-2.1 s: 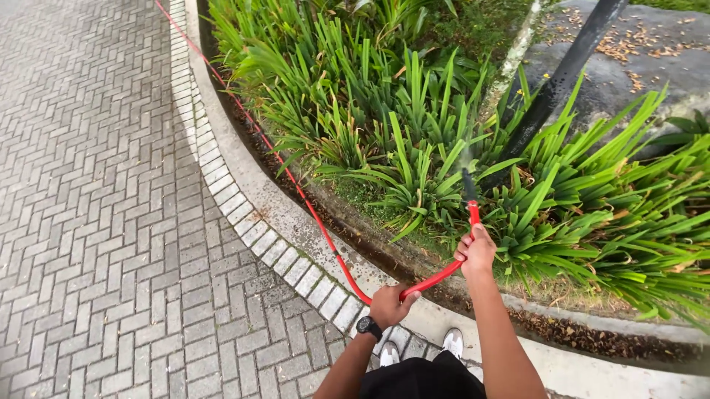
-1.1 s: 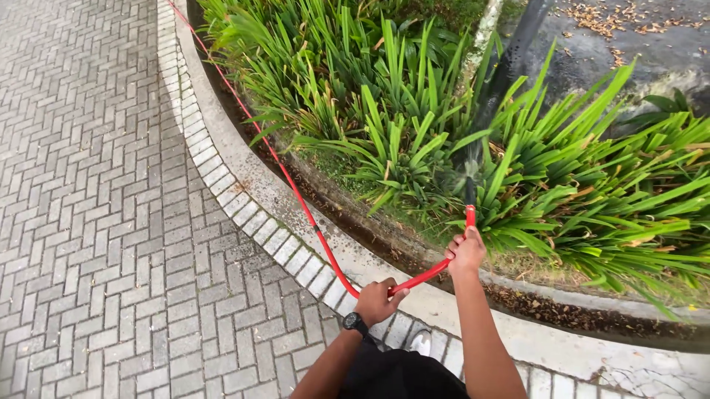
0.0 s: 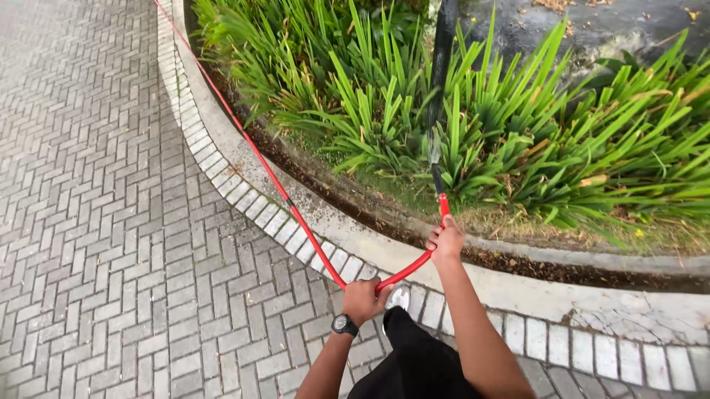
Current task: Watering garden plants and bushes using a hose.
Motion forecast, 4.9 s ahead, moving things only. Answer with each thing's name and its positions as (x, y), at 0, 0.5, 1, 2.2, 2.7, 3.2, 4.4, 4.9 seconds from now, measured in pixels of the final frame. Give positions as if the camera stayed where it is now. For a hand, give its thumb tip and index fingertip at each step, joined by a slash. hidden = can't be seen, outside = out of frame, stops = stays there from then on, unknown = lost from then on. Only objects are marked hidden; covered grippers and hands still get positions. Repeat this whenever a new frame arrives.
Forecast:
red garden hose with black nozzle: (404, 274) (449, 334) outside (639, 325) (642, 294) (667, 283) (673, 277) (676, 271)
left hand: (394, 286)/(379, 293) (438, 353)/(419, 361) outside (635, 344)/(605, 353) (639, 315)/(613, 327) (665, 307)/(634, 320) (670, 297)/(645, 314) (660, 293)/(636, 310)
right hand: (448, 216)/(445, 219) (499, 267)/(495, 268) outside/(706, 356) (681, 250)/(677, 253) (673, 213)/(665, 215) (684, 204)/(671, 203) (709, 200)/(688, 190) outside/(700, 185)

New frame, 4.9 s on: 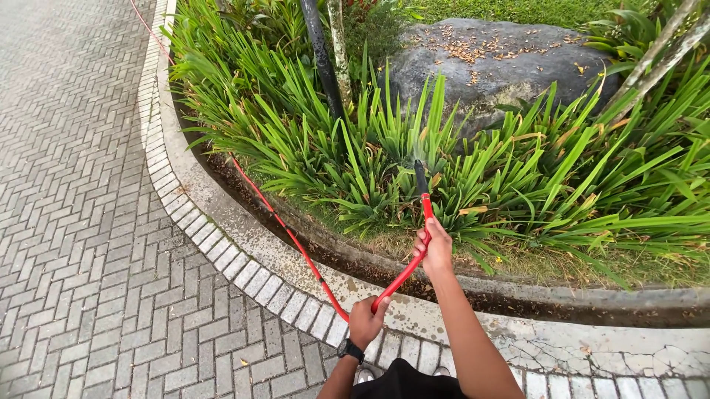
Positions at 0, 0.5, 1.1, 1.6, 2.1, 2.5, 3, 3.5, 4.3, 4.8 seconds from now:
red garden hose with black nozzle: (401, 279) (391, 280) (380, 295) (364, 308) (385, 322) (431, 329) (410, 353) outside outside outside
left hand: (389, 298)/(378, 313) (380, 301)/(372, 319) (373, 312)/(364, 328) (353, 326)/(345, 340) (375, 335)/(363, 348) (423, 345)/(410, 357) (409, 375)/(398, 393) outside outside outside
right hand: (431, 219)/(425, 211) (415, 226)/(403, 218) (399, 235)/(391, 227) (389, 249)/(381, 242) (420, 265)/(412, 258) (454, 265)/(441, 262) (412, 279)/(398, 278) (474, 321)/(455, 318) outside outside

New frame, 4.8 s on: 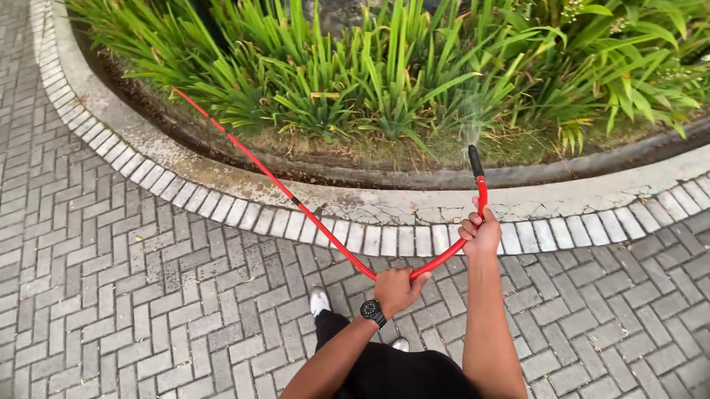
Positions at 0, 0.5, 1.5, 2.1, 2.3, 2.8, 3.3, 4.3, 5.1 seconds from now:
red garden hose with black nozzle: (438, 260) (428, 216) (445, 162) (471, 132) (456, 126) (405, 98) (381, 95) (478, 86) (541, 44)
left hand: (430, 274)/(410, 284) (421, 229)/(404, 244) (439, 172)/(424, 186) (472, 136)/(457, 153) (457, 133)/(446, 149) (407, 116)/(402, 132) (383, 109)/(380, 125) (472, 96)/(458, 108) (538, 48)/(523, 62)
right hand: (489, 206)/(475, 200) (464, 159)/(451, 155) (477, 112)/(466, 111) (489, 89)/(478, 91) (462, 81)/(450, 84) (393, 48)/(383, 55) (372, 47)/(363, 54) (506, 46)/(494, 48) (569, 7)/(556, 9)

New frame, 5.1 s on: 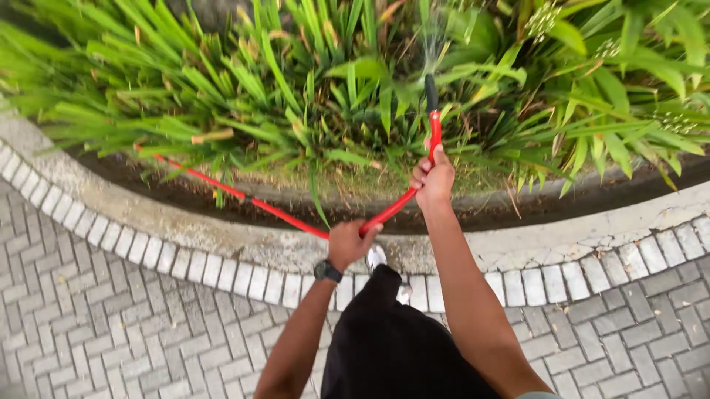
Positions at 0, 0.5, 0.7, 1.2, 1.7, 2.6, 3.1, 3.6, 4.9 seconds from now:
red garden hose with black nozzle: (392, 211) (424, 190) (476, 193) (596, 204) (526, 216) (581, 256) outside outside outside
left hand: (381, 225)/(366, 232) (416, 205)/(397, 216) (470, 206)/(447, 215) (606, 219)/(569, 234) (528, 241)/(504, 251) (554, 280)/(518, 286) outside/(698, 308) outside outside/(676, 335)
right hand: (443, 145)/(428, 142) (469, 126)/(453, 122) (525, 132)/(511, 129) (649, 135)/(635, 132) (561, 130)/(541, 130) (656, 172)/(636, 169) outside outside outside

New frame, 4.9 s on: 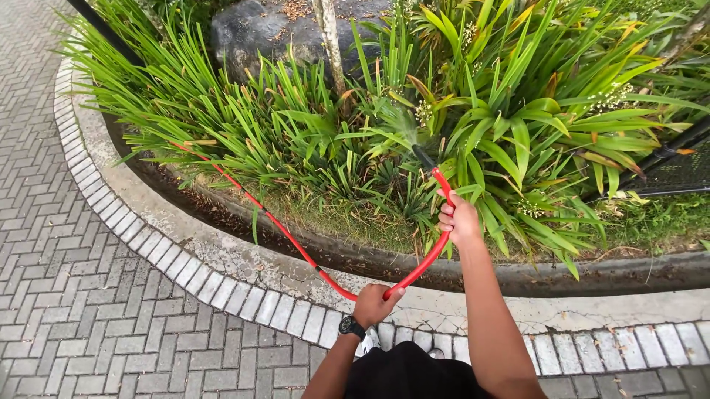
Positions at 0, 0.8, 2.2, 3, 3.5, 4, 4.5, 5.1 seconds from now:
red garden hose with black nozzle: (423, 267) (404, 261) (365, 251) (433, 265) (502, 280) (521, 254) (518, 221) (487, 200)
left hand: (404, 290)/(387, 305) (386, 287)/(371, 302) (346, 273)/(335, 287) (410, 278)/(391, 288) (472, 292)/(447, 299) (486, 266)/(460, 273) (484, 237)/(461, 244) (457, 216)/(441, 224)
right hand: (454, 192)/(439, 191) (429, 185)/(416, 185) (394, 181)/(384, 182) (502, 213)/(489, 208) (577, 227)/(559, 219) (616, 202)/(597, 189) (614, 167)/(595, 154) (580, 148)/(565, 137)

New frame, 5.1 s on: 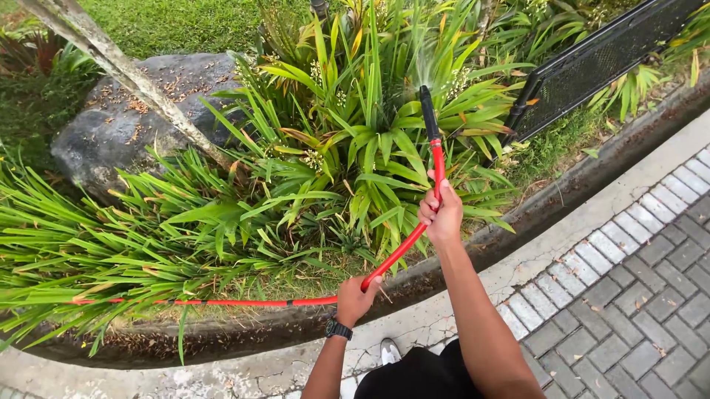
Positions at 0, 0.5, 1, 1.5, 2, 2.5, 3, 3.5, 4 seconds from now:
red garden hose with black nozzle: (397, 255) (418, 233) (458, 232) (440, 259) (418, 250) (413, 181) (400, 145) (392, 142) (389, 143)
left hand: (380, 278)/(371, 289) (399, 256)/(391, 268) (433, 244)/(415, 257) (420, 274)/(404, 290) (402, 268)/(391, 281) (400, 199)/(394, 199) (386, 164)/(384, 162) (378, 162)/(377, 160) (375, 163)/(372, 162)
right hand: (447, 180)/(431, 172) (466, 161)/(449, 155) (510, 188)/(496, 185) (471, 205)/(459, 206) (430, 191)/(420, 196) (434, 122)/(421, 124) (433, 83)/(420, 82) (425, 79)/(411, 76) (424, 79)/(410, 77)

